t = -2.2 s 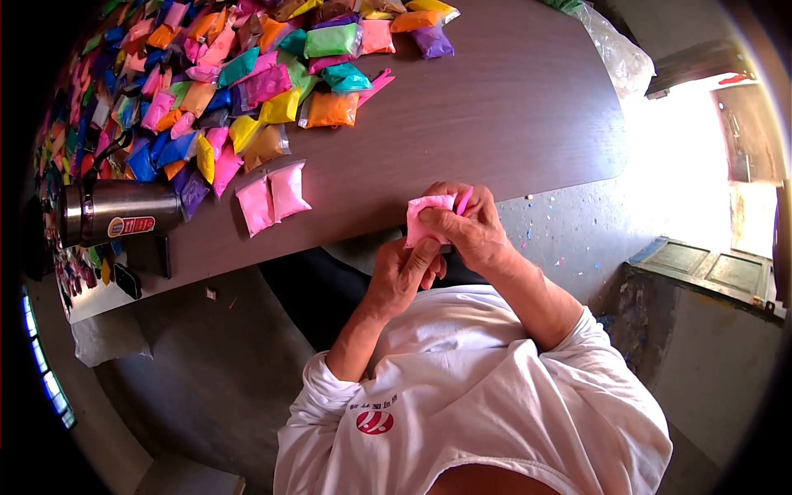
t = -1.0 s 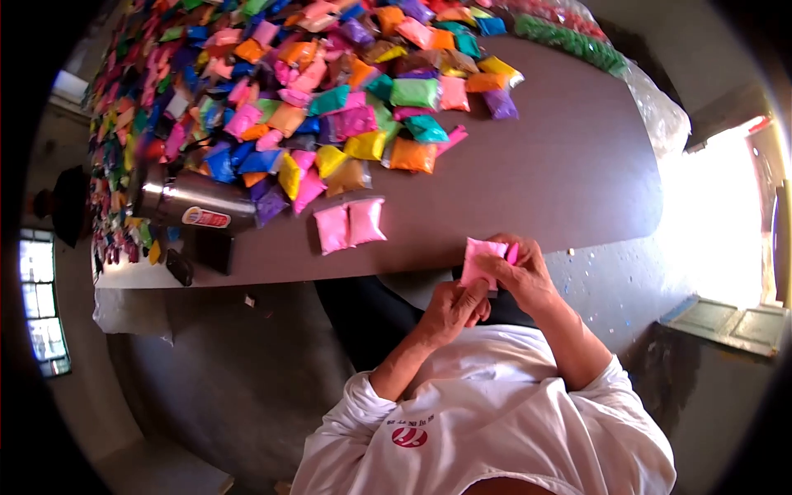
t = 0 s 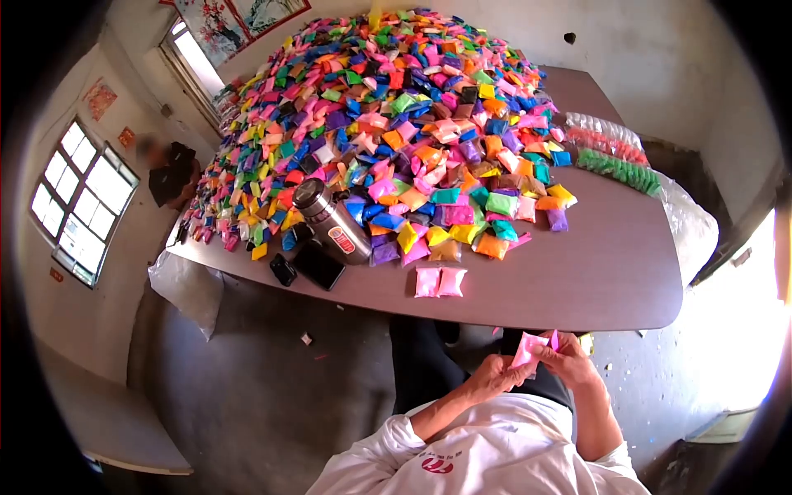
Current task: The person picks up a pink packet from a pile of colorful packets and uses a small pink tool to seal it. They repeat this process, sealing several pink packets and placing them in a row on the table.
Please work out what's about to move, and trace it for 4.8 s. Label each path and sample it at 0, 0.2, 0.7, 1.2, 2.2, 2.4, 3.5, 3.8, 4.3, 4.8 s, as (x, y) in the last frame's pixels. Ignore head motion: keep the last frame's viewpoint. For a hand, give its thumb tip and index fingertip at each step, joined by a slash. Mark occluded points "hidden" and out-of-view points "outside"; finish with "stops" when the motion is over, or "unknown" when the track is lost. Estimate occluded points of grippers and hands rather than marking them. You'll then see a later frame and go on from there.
light pink packet: (528, 350) (530, 361) (541, 369) (542, 377) (529, 357) (520, 347) (501, 311) (504, 310) (506, 317) (511, 317)
small pink tool: (554, 340) (555, 351) (559, 366) (561, 376) (547, 357) (537, 347) (529, 311) (529, 324) stops
left hand: (532, 365)/(528, 379) (532, 377)/(522, 391) (543, 385)/(536, 396) (539, 393)/(525, 409) (530, 373)/(516, 390) (517, 362)/(509, 378) (497, 319)/(506, 338) (501, 316)/(504, 339) (504, 324)/(505, 346) (503, 325)/(504, 348)
right hand: (538, 346)/(535, 348) (537, 358)/(533, 359) (542, 371)/(537, 374) (539, 381)/(537, 392) (526, 361)/(525, 371) (517, 352)/(516, 363) (504, 316)/(501, 325) (508, 324)/(501, 336) stops

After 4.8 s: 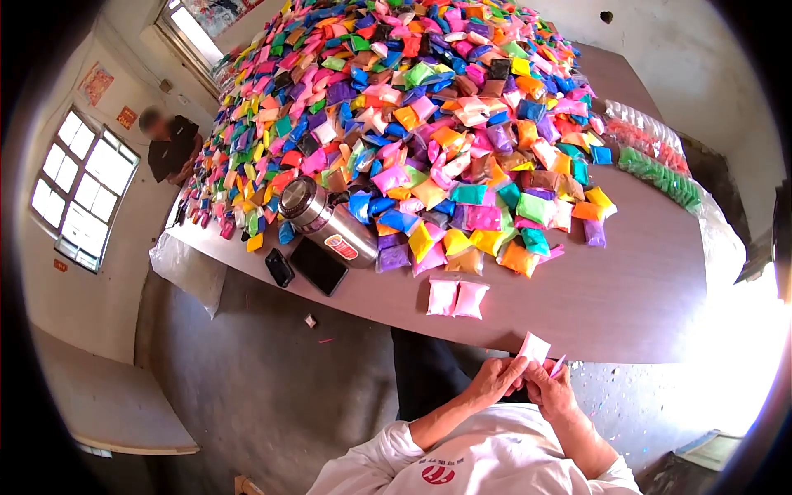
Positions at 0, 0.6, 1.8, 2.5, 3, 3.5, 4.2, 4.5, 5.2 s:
small pink tool: (557, 366) (561, 368) (578, 349) (578, 351) (579, 337) (567, 332) (550, 334) (552, 320) hidden
left hand: (524, 359)/(521, 380) (523, 362)/(516, 385) (538, 371)/(523, 397) (536, 361)/(528, 378) (536, 351)/(529, 375) stops
right hand: (534, 363)/(524, 373) (539, 365)/(528, 378) (553, 347)/(548, 353) (557, 348)/(549, 352) (581, 340)/(573, 344) (575, 340)/(574, 333) (554, 343)/(557, 338) (562, 330)/(564, 325) (544, 337)/(543, 330)

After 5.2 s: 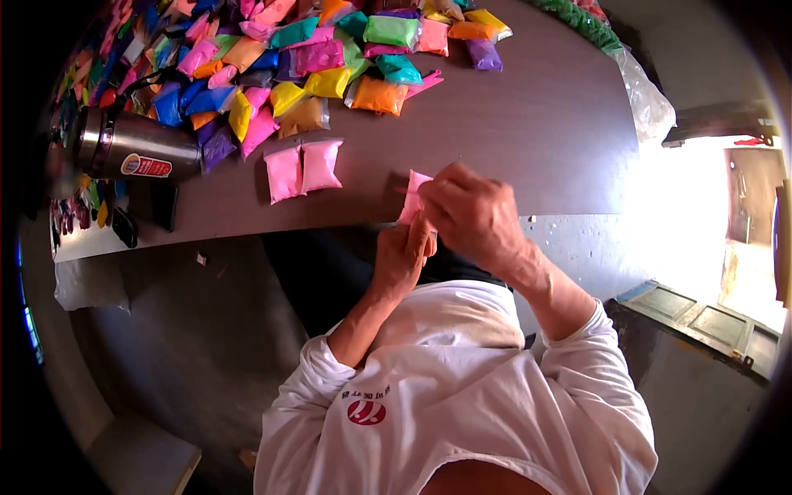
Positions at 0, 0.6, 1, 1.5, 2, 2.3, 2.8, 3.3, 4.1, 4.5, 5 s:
light pink packet: (415, 198) (422, 199) (423, 198) (417, 198) (414, 202) (429, 207) (446, 205) (439, 212) (432, 206) stops
small pink tool: hidden hidden (447, 196) (443, 195) (440, 195) (437, 194) (468, 172) (452, 185) (445, 190) (447, 179) (444, 176)
left hand: (428, 217)/(431, 247) (424, 213)/(432, 243) (424, 210)/(420, 254) (424, 213)/(428, 250) (423, 216)/(437, 251) (441, 224)/(442, 239) (449, 237)/(433, 262) (426, 226)/(434, 258) (422, 219)/(432, 246) stops
right hand: (438, 194)/(436, 185) (457, 189)/(458, 185) (457, 199)/(458, 197) (439, 202)/(436, 199) (438, 201)/(437, 199) (424, 195)/(446, 179) (470, 189)/(461, 182) (460, 205)/(445, 186) (457, 204)/(461, 206) (470, 182)/(474, 184) (468, 176)/(473, 176)

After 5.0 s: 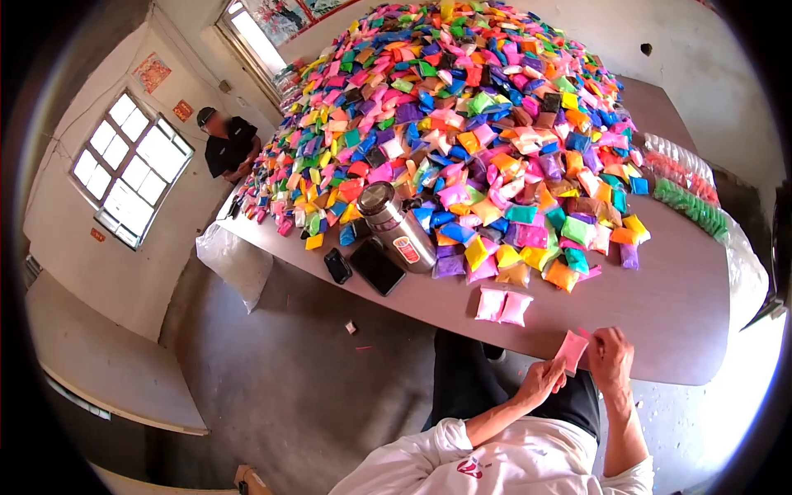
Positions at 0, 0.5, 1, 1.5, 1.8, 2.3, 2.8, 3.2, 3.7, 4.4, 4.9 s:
light pink packet: (570, 351) (572, 347) (573, 348) (570, 345) (573, 347) (572, 348) (574, 348) (575, 351) (580, 357) (590, 363) (590, 363)
small pink tool: (584, 334) (592, 333) (599, 330) (572, 339) (585, 327) (606, 320) (585, 347) (594, 343) (601, 348) (613, 357) (617, 355)
left hand: (564, 359)/(559, 384) (567, 357)/(563, 379) (567, 357)/(559, 382) (566, 356)/(561, 380) (565, 357)/(559, 383) (565, 356)/(557, 384) (567, 358)/(557, 384) (566, 361)/(558, 387) (568, 368)/(558, 393) (578, 374)/(566, 397) (578, 374)/(566, 397)
right hand: (598, 337)/(600, 338) (601, 339)/(604, 337) (607, 337)/(608, 336) (583, 348)/(585, 347) (595, 333)/(599, 334) (610, 329)/(613, 325) (579, 351)/(583, 340) (580, 349)/(577, 349) (585, 353)/(580, 353) (590, 356)/(584, 357) (598, 350)/(588, 353)

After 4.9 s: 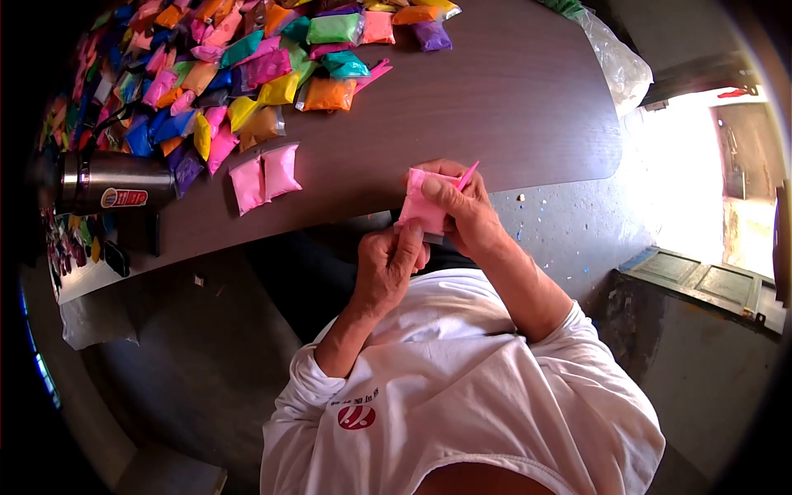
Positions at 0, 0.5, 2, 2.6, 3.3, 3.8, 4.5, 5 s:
light pink packet: (426, 202) (423, 198) (314, 158) (309, 162) (300, 174) (291, 177) (281, 180) (281, 180)
small pink tool: (468, 176) (452, 197) (335, 196) (325, 175) (291, 194) (253, 205) (290, 92) (176, 109)
left hand: (414, 225)/(418, 261) (410, 227)/(415, 261) (347, 215)/(357, 245) (353, 212)/(357, 236) (355, 211)/(362, 231) (353, 208)/(358, 227) (359, 211)/(362, 231) (340, 214)/(346, 236)
right hand: (428, 181)/(414, 188) (416, 209)/(409, 223) (329, 181)/(318, 156) (325, 175)/(314, 158) (284, 199)/(275, 156) (258, 207)/(241, 173) (290, 89)/(281, 76) (188, 101)/(181, 91)

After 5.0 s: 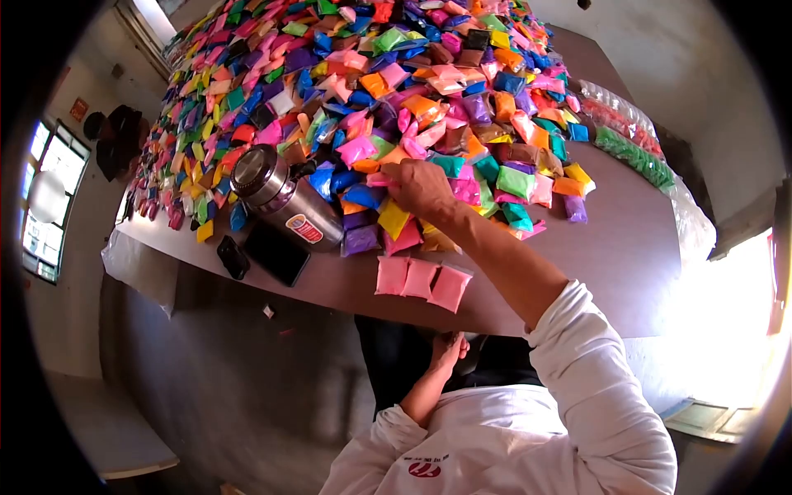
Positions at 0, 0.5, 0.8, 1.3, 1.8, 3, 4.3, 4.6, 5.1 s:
small pink tool: (377, 183) (459, 163) (491, 178) (555, 296) (552, 321) (574, 330) (573, 332) (572, 332) (562, 341)
light pink packet: (377, 178) (419, 174) (449, 184) (526, 303) (522, 329) (538, 339) (542, 338) (542, 341) (534, 339)
left hand: (463, 324)/(461, 343) (468, 324)/(465, 345) (471, 327)/(466, 341) (508, 351)/(501, 367) (523, 343)/(522, 357) (541, 359)/(539, 368) (544, 354)/(534, 376) (545, 357)/(534, 379) (537, 362)/(531, 370)
right hand: (392, 184)/(387, 171) (434, 172)/(434, 184) (467, 188)/(468, 200) (539, 303)/(539, 300) (537, 331)/(534, 332) (551, 328)/(541, 331) (550, 339)/(543, 345) (546, 341)/(536, 335) (542, 353)/(533, 347)

